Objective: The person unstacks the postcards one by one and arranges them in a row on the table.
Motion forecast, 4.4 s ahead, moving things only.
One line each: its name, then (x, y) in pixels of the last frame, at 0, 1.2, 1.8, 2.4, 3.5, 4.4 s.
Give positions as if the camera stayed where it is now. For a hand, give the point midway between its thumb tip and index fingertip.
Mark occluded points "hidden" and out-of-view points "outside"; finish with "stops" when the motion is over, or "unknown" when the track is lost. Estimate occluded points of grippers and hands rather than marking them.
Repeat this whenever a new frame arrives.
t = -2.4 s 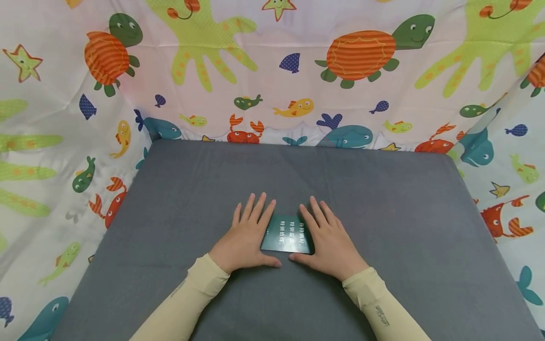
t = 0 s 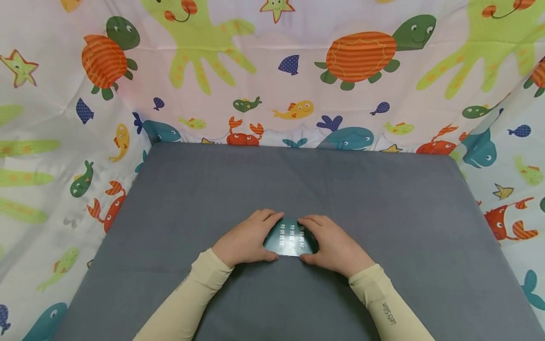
green postcard with three columns of white text: (290, 238) (285, 234) (214, 203) (188, 191) stops
left hand: (283, 234) (278, 229) (213, 199) (188, 188) (253, 220) (278, 234)
right hand: (300, 237) (295, 234) (229, 202) (203, 190) (266, 213) (297, 239)

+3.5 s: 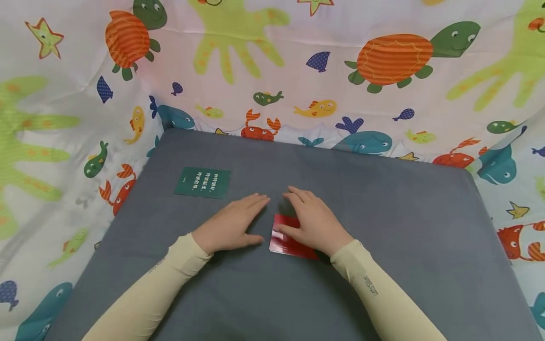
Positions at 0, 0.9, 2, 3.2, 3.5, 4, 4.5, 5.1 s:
red postcard: (294, 239) (302, 240) (258, 196) (254, 189) (265, 189) stops
teal postcard with large white characters: hidden hidden (299, 239) (299, 239) (299, 239) (300, 239) (303, 239) (309, 226)
left hand: (267, 218) (291, 233) (253, 193) (247, 185) (271, 205) (289, 235) (291, 234) (294, 221)
right hand: (281, 211) (311, 240) (271, 197) (268, 189) (292, 197) (313, 240) (315, 240) (318, 228)

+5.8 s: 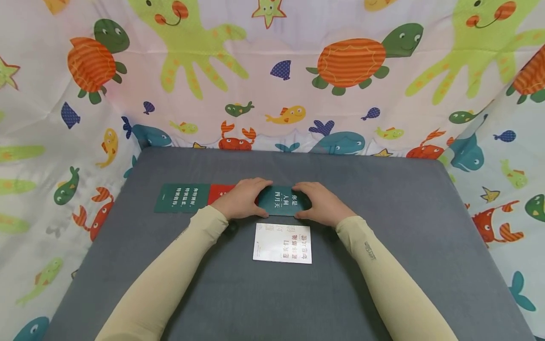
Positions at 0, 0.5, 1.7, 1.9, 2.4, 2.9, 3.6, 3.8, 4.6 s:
white postcard with red text: (283, 242) (283, 242) (283, 243) (283, 243) (291, 236) (322, 211) (338, 200) stops
left hand: (273, 198) (272, 199) (275, 240) (275, 239) (283, 232) (313, 207) (329, 197) (328, 198) (316, 207)
right hand: (295, 201) (295, 201) (296, 245) (296, 244) (305, 239) (334, 211) (349, 200) (348, 200) (330, 208)

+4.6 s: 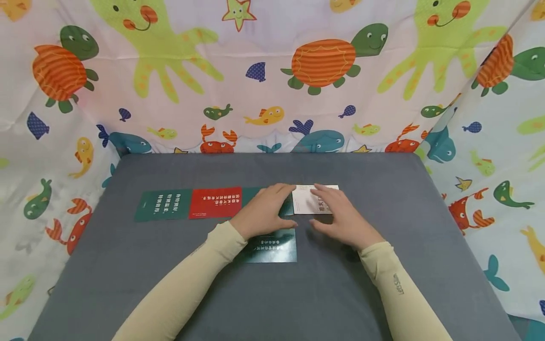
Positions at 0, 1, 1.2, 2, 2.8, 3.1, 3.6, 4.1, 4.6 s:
left hand: (298, 205) (260, 244) stops
right hand: (312, 206) (279, 245) stops

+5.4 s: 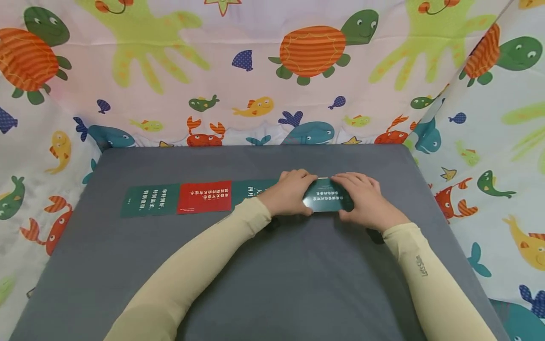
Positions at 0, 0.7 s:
green postcard with two lines of small white text: (327, 195) (356, 188)
left hand: (317, 195) (349, 186)
right hand: (335, 196) (363, 188)

